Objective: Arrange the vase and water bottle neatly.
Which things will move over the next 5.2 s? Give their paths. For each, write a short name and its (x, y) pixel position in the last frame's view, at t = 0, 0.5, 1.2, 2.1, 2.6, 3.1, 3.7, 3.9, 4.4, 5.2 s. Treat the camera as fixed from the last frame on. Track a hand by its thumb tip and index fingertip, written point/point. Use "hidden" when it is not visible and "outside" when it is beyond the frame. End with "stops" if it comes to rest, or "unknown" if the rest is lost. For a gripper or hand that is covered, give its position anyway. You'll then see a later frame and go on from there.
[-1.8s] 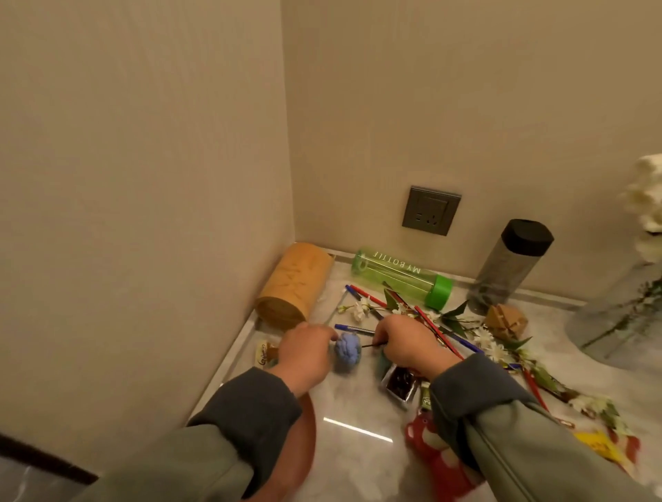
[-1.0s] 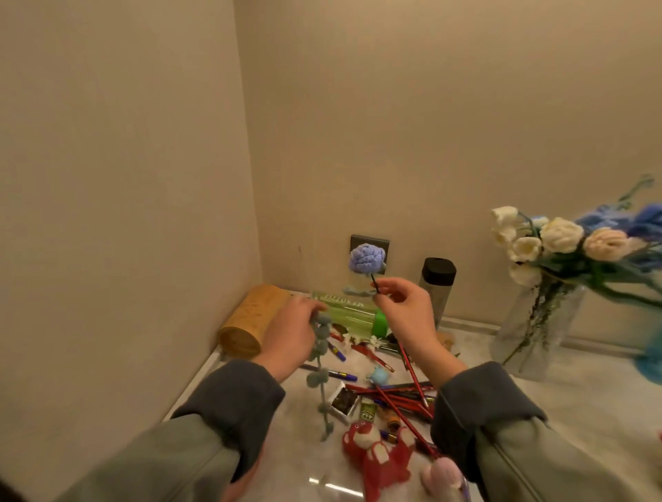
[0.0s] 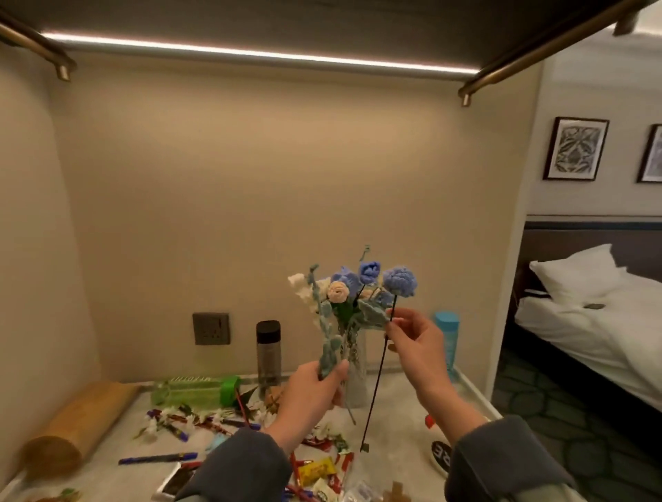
blue crochet rose: (399, 282) (413, 237) (412, 223) (373, 220) (371, 215) (371, 224) (374, 243) (368, 252) (368, 245) (378, 238)
green crochet leaf sprig: (327, 326) (328, 288) (332, 270) (320, 263) (321, 262) (322, 262) (321, 264) (322, 264) (322, 267) (323, 270)
left hand: (343, 360)/(344, 379) (344, 310)/(346, 324) (338, 294)/(340, 303) (332, 286)/(333, 290) (332, 286)/(333, 291) (334, 284)/(335, 289) (332, 289)/(332, 291) (333, 290)/(334, 293) (334, 291)/(333, 295) (336, 297)/(336, 301)
right hand: (387, 322)/(386, 313) (395, 269)/(395, 265) (391, 250)/(394, 247) (369, 244)/(367, 240) (367, 242)/(367, 237) (368, 249)/(367, 246) (368, 265)/(369, 267) (367, 272)/(367, 277) (366, 270)/(366, 271) (369, 259)/(373, 259)

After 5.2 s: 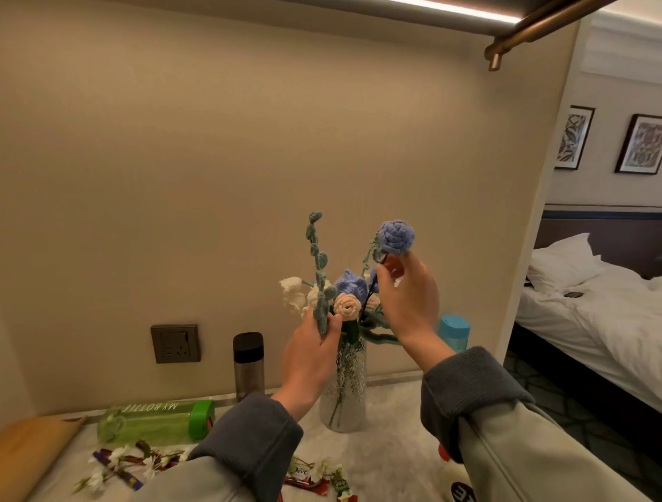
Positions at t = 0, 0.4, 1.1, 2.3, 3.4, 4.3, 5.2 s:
blue crochet rose: (395, 237) (389, 254) (374, 275) (374, 267) stops
green crochet leaf sprig: (321, 276) (322, 277) (330, 297) (409, 329) (450, 269) (442, 281) (383, 295)
left hand: (337, 313)/(336, 316) (337, 313)/(337, 316) (338, 330)/(345, 338) (394, 377)/(400, 386) (366, 337)/(367, 300) (363, 326)/(364, 297) (357, 338)/(357, 315)
right hand: (380, 264)/(385, 264) (378, 277)/(383, 281) (374, 308)/(379, 298) (388, 349)/(401, 328) (420, 282)/(438, 275) (412, 296)/(423, 286) (375, 315)/(374, 310)

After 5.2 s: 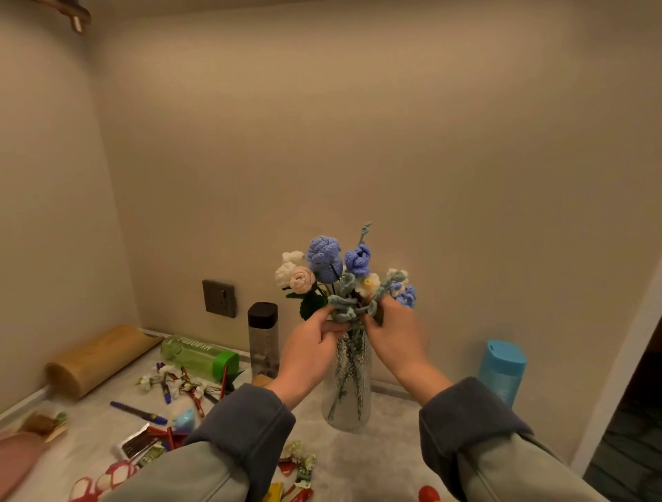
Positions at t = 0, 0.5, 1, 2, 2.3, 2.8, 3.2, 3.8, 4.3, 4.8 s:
blue crochet rose: (324, 249) (324, 249) (324, 249) (395, 265) (439, 265) (485, 263) (489, 254) (502, 250) (497, 247) (546, 249)
green crochet leaf sprig: (381, 292) (382, 295) (382, 295) (448, 287) hidden hidden hidden hidden hidden hidden
glass vase with crochet flowers: (350, 380) (350, 380) (346, 375) (364, 389) (380, 399) (395, 418) (407, 419) (424, 408) (426, 406) (483, 412)
blue water bottle: (500, 377) (500, 377) (500, 377) (500, 377) (500, 377) (500, 377) (500, 377) (492, 402) (490, 403) (572, 421)
left hand: (335, 330)/(344, 306) (316, 364)/(321, 332) (326, 360)/(323, 336) (369, 375)/(358, 345) (383, 405)/(360, 358) (401, 392)/(375, 366) (428, 390)/(376, 356) (452, 386)/(401, 355) (455, 400)/(404, 350) (521, 415)/(473, 364)
right hand: (366, 311)/(370, 306) (371, 358)/(371, 354) (348, 348)/(356, 334) (382, 349)/(385, 328) (397, 367)/(397, 354) (411, 378)/(411, 358) (447, 359)/(440, 350) (485, 358)/(500, 347) (482, 363)/(496, 346) (573, 388)/(618, 365)

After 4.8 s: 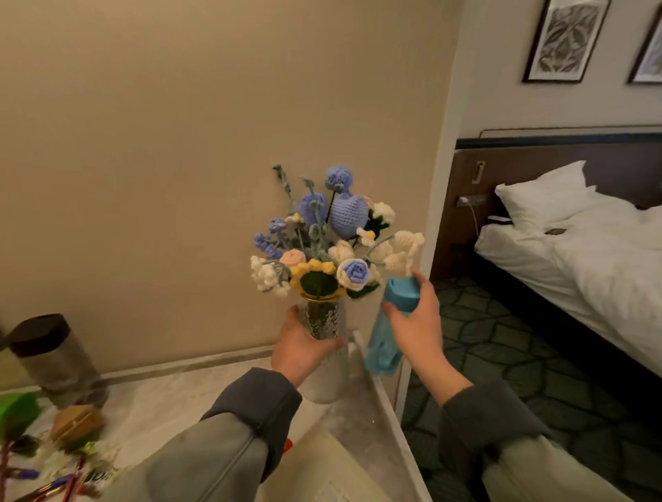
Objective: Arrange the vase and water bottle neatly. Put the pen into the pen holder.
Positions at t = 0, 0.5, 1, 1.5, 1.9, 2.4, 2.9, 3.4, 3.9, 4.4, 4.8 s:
glass vase with crochet flowers: (323, 348) (342, 337) stops
blue water bottle: (391, 326) (400, 346) (359, 356) (258, 367) (262, 354) (280, 337) (289, 326) stops
gray bottle with black cap: (59, 362) (59, 362) (59, 362) (59, 362) (59, 362) (59, 362) (59, 362) (59, 362) (59, 362) (65, 360) (93, 340)
left hand: (349, 340)/(310, 306) (365, 329)/(328, 298) (322, 348)/(303, 323) (222, 372)/(245, 349) (251, 380)/(249, 344) (281, 358)/(274, 328) (294, 346)/(284, 318) (251, 345)/(231, 322) (59, 360)/(29, 352) (63, 363)/(34, 343) (73, 334)/(48, 317)
right hand: (385, 301)/(413, 271) (392, 321)/(421, 287) (339, 345)/(364, 296) (227, 356)/(256, 306) (233, 338)/(264, 296) (261, 323)/(282, 284) (296, 311)/(288, 288) (252, 324)/(233, 306) (104, 338)/(100, 313) (60, 338)/(61, 316) (97, 321)/(99, 293)

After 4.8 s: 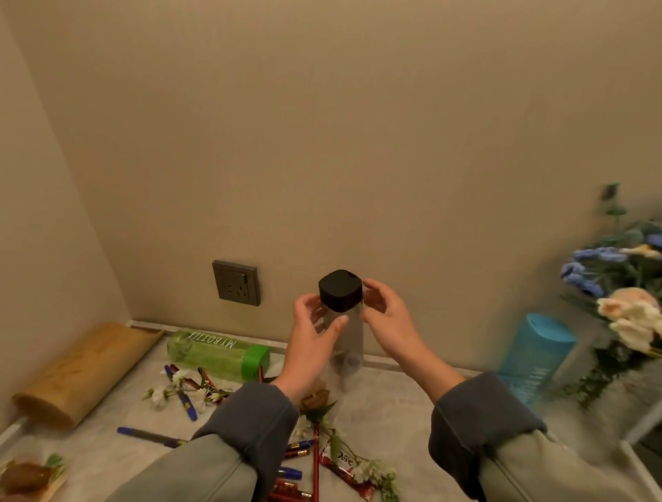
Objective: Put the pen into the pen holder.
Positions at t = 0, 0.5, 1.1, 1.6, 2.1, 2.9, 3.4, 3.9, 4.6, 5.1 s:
gray bottle with black cap: (342, 323) (439, 359) (480, 368) (487, 360) stops
green water bottle: (218, 355) (218, 355) (218, 355) (218, 355) (218, 355) (218, 355) (218, 355) (227, 356) (219, 333) (294, 357)
left hand: (344, 317)/(323, 294) (469, 359)/(431, 325) (507, 372)/(478, 324) (505, 364)/(483, 320) (496, 361)/(472, 314) (348, 380)/(339, 351) (228, 370)/(228, 343) (224, 361)/(228, 321) (224, 348)/(223, 304) (302, 351)/(293, 319)
right hand: (363, 310)/(361, 281) (484, 356)/(459, 320) (557, 366)/(528, 329) (549, 366)/(529, 343) (547, 368)/(529, 347) (407, 367)/(392, 364) (276, 356)/(266, 345) (245, 369)/(265, 339) (232, 339)/(259, 303) (308, 325)/(334, 292)

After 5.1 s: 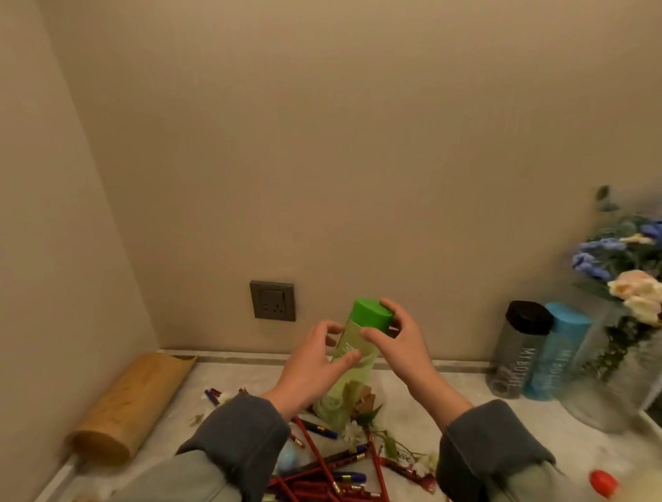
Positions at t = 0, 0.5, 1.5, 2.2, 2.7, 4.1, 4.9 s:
green water bottle: (351, 362) (468, 378) (500, 346) (502, 346) (512, 349) hidden hidden
bamboo pen holder: (131, 407) (131, 407) (131, 407) (131, 407) (131, 407) (153, 403) (170, 375)
left hand: (363, 354)/(345, 326) (477, 376)/(453, 339) (505, 349)/(473, 319) (506, 357)/(468, 323) (470, 359)/(438, 334) (131, 384)/(123, 363) (149, 371)/(120, 346)
right hand: (362, 330)/(379, 299) (467, 358)/(467, 310) (528, 374)/(516, 371) (528, 374)/(513, 368) (504, 374)/(493, 367) (165, 386)/(177, 374) (145, 357)/(175, 342)

